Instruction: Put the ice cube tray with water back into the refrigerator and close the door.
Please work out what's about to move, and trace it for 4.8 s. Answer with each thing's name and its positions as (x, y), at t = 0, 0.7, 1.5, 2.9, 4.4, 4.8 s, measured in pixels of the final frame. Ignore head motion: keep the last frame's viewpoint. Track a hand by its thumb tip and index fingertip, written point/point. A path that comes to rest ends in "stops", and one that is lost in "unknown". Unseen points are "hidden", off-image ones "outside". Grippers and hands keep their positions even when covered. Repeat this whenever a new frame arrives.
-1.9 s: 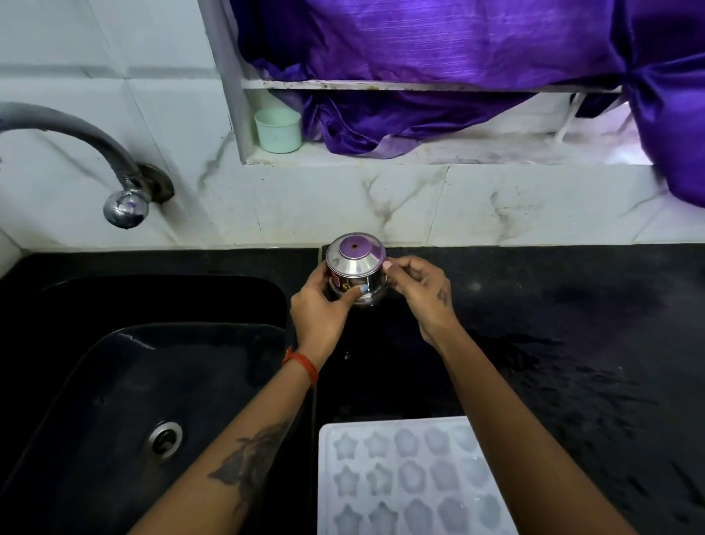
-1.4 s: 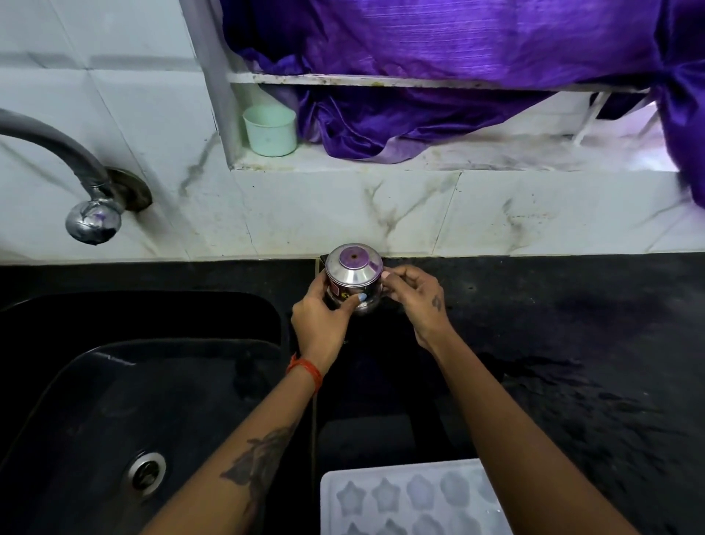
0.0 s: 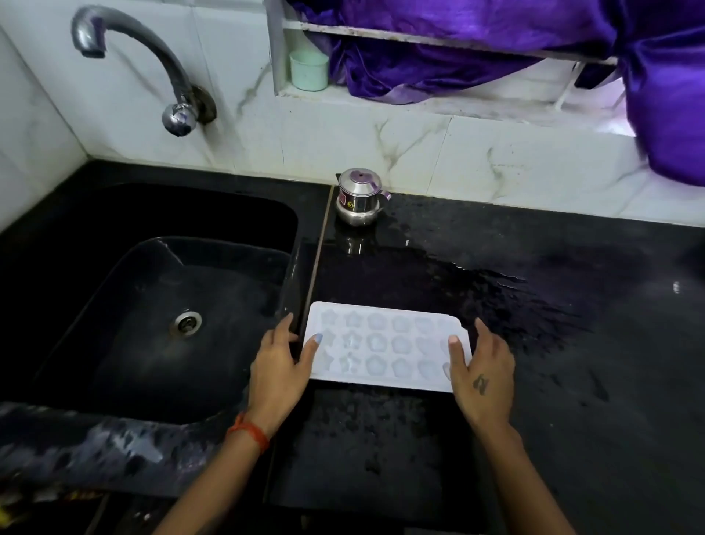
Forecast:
white ice cube tray: (388, 346) (377, 347) (148, 437) hidden hidden hidden
left hand: (316, 334)/(289, 310) (297, 359)/(302, 340) outside unknown
right hand: (453, 334)/(478, 320) (451, 358)/(457, 333) (237, 385)/(231, 346) unknown

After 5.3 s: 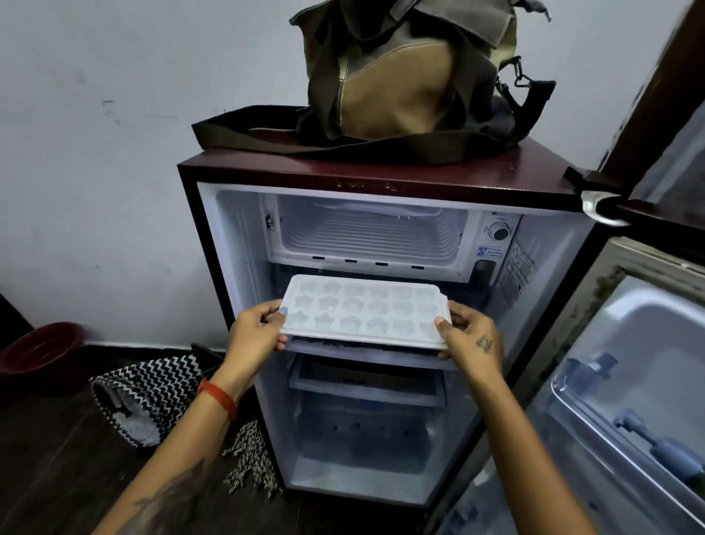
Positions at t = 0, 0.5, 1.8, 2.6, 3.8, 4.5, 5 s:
white ice cube tray: (365, 311) (364, 255) (365, 236) stops
maroon refrigerator door: (611, 408) (611, 408) (611, 408) (611, 408) (611, 408) (611, 408) (625, 468)
left hand: (282, 308)/(287, 301) (296, 251)/(299, 250) (321, 236)/(308, 227) (355, 333)/(336, 308) outside unknown
right hand: (440, 319)/(445, 299) (424, 256)/(434, 248) (410, 240)/(418, 243) (393, 322)/(407, 296) outside unknown

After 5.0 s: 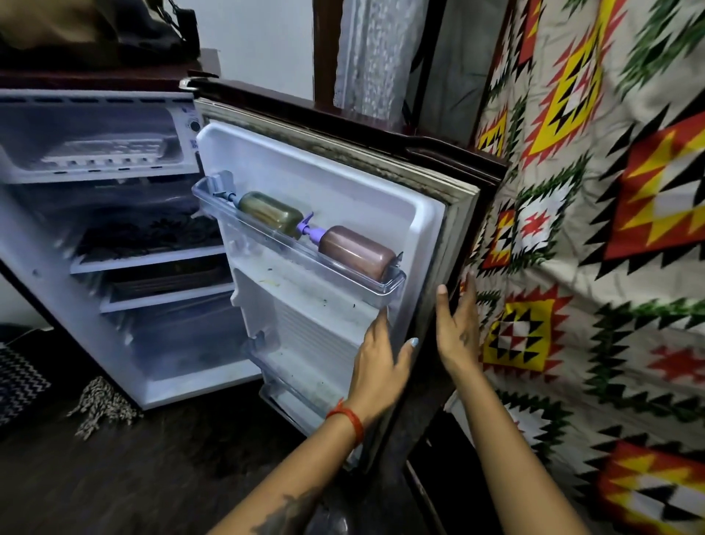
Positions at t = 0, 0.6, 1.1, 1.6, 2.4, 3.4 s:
maroon refrigerator door: (336, 270) (331, 278) (274, 305) (111, 342) outside (28, 197)
left hand: (414, 337)/(383, 302) (391, 352)/(362, 321) (290, 391)/(283, 367) (80, 467)/(74, 406) outside outside
right hand: (443, 282)/(468, 267) (423, 311)/(450, 290) (326, 366)/(375, 344) (139, 446)/(183, 404) outside outside

